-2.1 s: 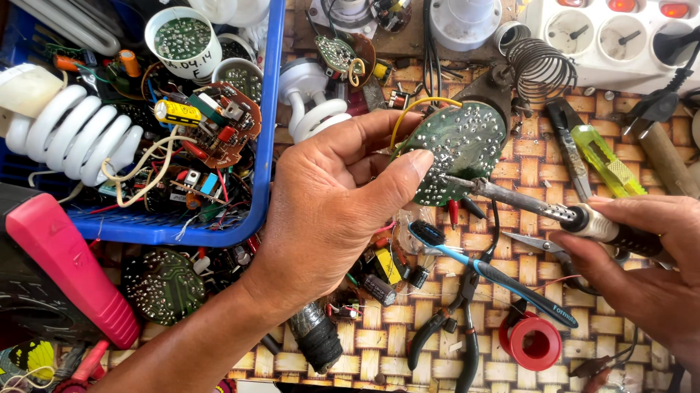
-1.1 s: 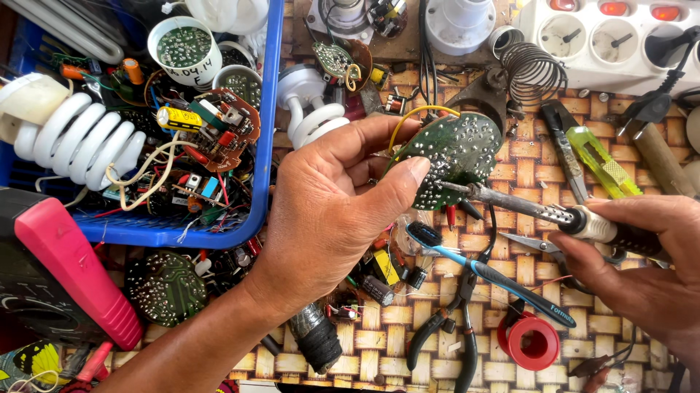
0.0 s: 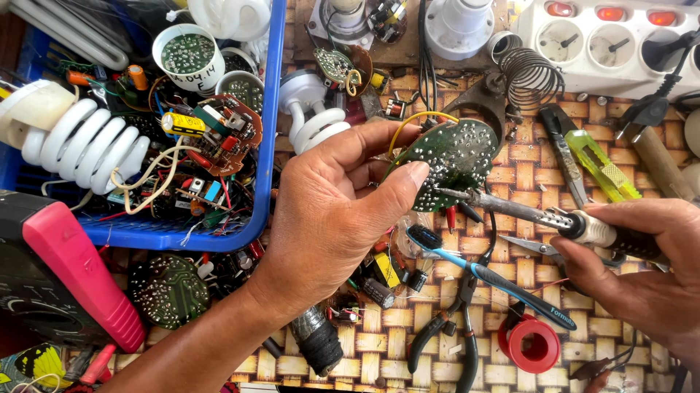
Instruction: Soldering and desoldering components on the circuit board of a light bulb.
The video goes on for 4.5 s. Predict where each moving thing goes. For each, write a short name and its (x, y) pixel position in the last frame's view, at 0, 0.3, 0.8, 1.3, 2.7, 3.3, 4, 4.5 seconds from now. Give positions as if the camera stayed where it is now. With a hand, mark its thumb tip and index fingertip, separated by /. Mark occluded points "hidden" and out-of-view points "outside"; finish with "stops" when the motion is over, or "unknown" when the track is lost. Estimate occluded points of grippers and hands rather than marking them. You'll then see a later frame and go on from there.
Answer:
round green circuit board with yellow wire: (446, 163) (446, 161) (441, 153) (437, 149) (453, 155) (450, 165) (445, 172) (442, 177)
soldering iron: (576, 227) (575, 227) (591, 223) (592, 220) (587, 224) (583, 227) (585, 228) (595, 234)
left hand: (422, 170)/(422, 132) (421, 170)/(423, 135) (409, 161)/(404, 134) (400, 156)/(396, 134) (421, 176)/(409, 125) (425, 180)/(423, 132) (426, 182)/(428, 135) (428, 189)/(431, 145)
right hand: (559, 252)/(591, 204) (557, 252)/(589, 208) (573, 245)/(604, 199) (573, 245)/(600, 204) (568, 248)/(592, 207) (562, 251)/(590, 210) (568, 248)/(601, 205) (577, 266)/(616, 210)

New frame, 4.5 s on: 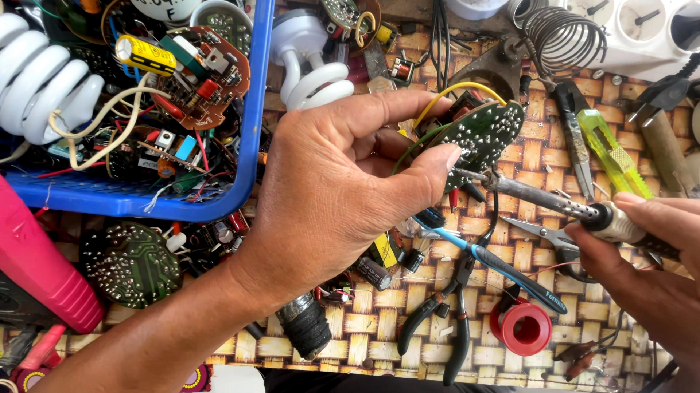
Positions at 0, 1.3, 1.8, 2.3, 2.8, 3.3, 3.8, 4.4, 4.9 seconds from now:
round green circuit board with yellow wire: (468, 142) (483, 138) (485, 135) (481, 137) (477, 138) (478, 132) (482, 131) stops
soldering iron: (602, 217) (595, 222) (592, 221) (591, 219) (590, 221) (614, 214) (593, 217) (584, 213) (585, 213)
left hand: (451, 155)/(458, 103) (456, 145)/(455, 105) (458, 142)/(456, 103) (454, 143)/(453, 104) (452, 143)/(453, 104) (447, 136)/(445, 96) (447, 136)/(449, 91) (449, 141)/(450, 98) (448, 141)/(450, 99)
right hand: (578, 249)/(629, 193) (570, 245)/(623, 202) (567, 243)/(615, 203) (571, 252)/(611, 199) (568, 249)/(614, 199) (587, 238)/(622, 199) (571, 245)/(612, 192) (562, 234)/(591, 192) (561, 233)/(598, 190)

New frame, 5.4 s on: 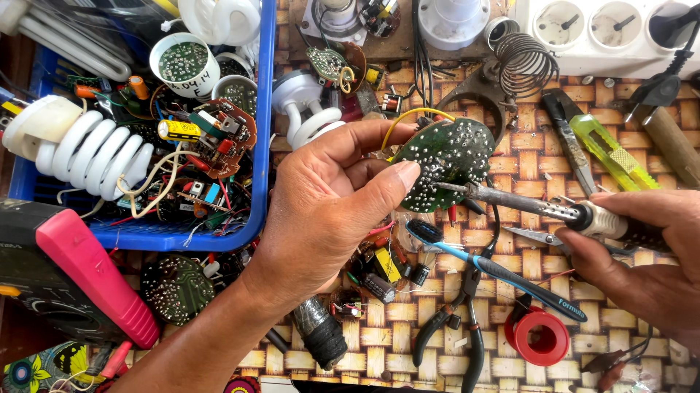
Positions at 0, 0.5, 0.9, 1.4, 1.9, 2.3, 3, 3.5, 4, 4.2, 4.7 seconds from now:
round green circuit board with yellow wire: (444, 163) (443, 161) (440, 160) (441, 158) (448, 170) (462, 181) (503, 203) (556, 174) (559, 207) (553, 203) (525, 200)
soldering iron: (583, 216) (586, 215) (586, 215) (614, 217) (632, 208) (627, 204) (596, 187) (661, 163) (645, 207) (645, 201) (636, 205)
left hand: (414, 170)/(417, 136) (413, 167)/(413, 130) (411, 167)/(412, 129) (408, 165)/(409, 130) (415, 171)/(421, 134) (428, 183)/(433, 147) (480, 212)/(481, 155) (532, 202)/(542, 158) (519, 235)/(531, 210) (515, 233)/(533, 190) (544, 254)/(503, 151)
right hand: (561, 239)/(591, 195) (562, 235)/(603, 193) (562, 235)/(604, 193) (592, 246)/(629, 197) (603, 234)/(637, 191) (609, 229)/(635, 186) (541, 214)/(538, 208) (587, 181)/(604, 188) (571, 226)/(592, 226) (570, 220)/(583, 219) (577, 229)/(577, 224)

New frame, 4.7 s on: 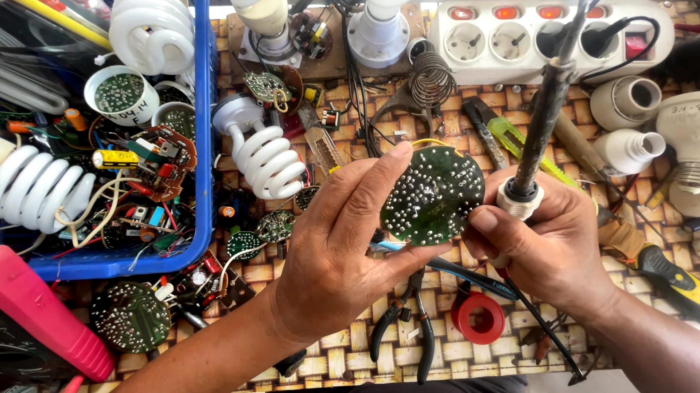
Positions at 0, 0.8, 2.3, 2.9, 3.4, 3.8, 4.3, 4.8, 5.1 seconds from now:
round green circuit board with yellow wire: (432, 195) (411, 192) (372, 167) stops
soldering iron: (521, 192) (499, 196) (547, 192) (545, 194) (538, 197) (535, 196) (529, 196) (522, 196) (519, 197)
left hand: (451, 241)/(397, 155) (425, 219)/(391, 153) (382, 191)/(345, 133) (405, 214)/(345, 140) (397, 200)/(349, 141) (397, 198)/(347, 137) (394, 197)/(349, 138) stops
right hand: (479, 217)/(482, 212) (463, 223)/(462, 210) (540, 213)/(535, 168) (538, 210)/(533, 173) (532, 215)/(527, 176) (529, 214)/(524, 173) (528, 219)/(523, 173) (517, 218)/(517, 174) (515, 218)/(514, 175)

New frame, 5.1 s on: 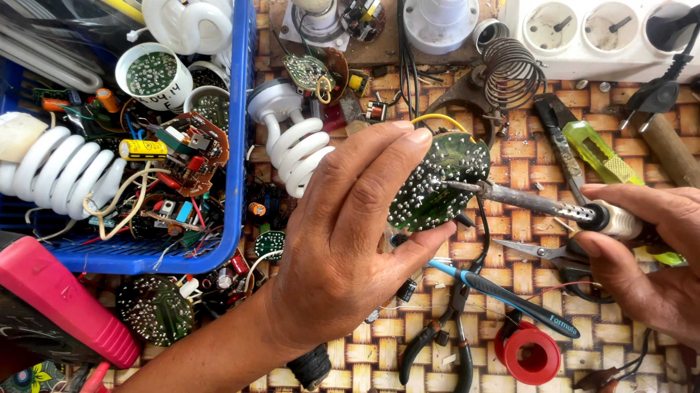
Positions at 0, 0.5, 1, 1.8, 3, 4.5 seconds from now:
left hand: (452, 210)/(417, 143) (452, 213)/(418, 145) (451, 211)/(418, 142) (433, 206)/(424, 133) (454, 216)/(419, 141) (463, 225)/(409, 154)

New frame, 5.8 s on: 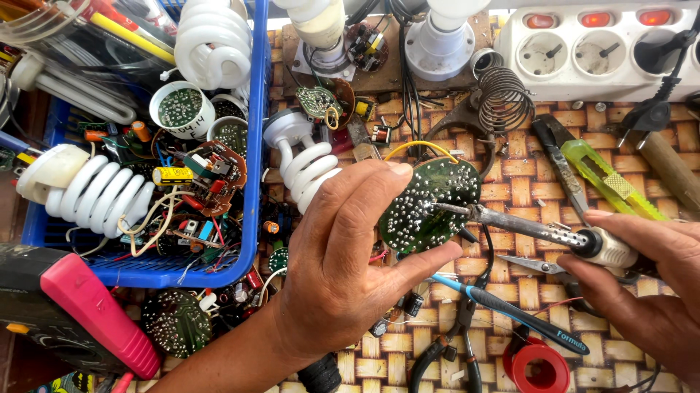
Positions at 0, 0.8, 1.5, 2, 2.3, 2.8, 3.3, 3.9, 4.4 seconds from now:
right hand: (567, 267)/(595, 212) (563, 264)/(597, 214) (562, 263)/(597, 216) (566, 262)/(606, 217) (568, 260)/(613, 218) (568, 257)/(606, 222) (572, 258)/(619, 220) stops

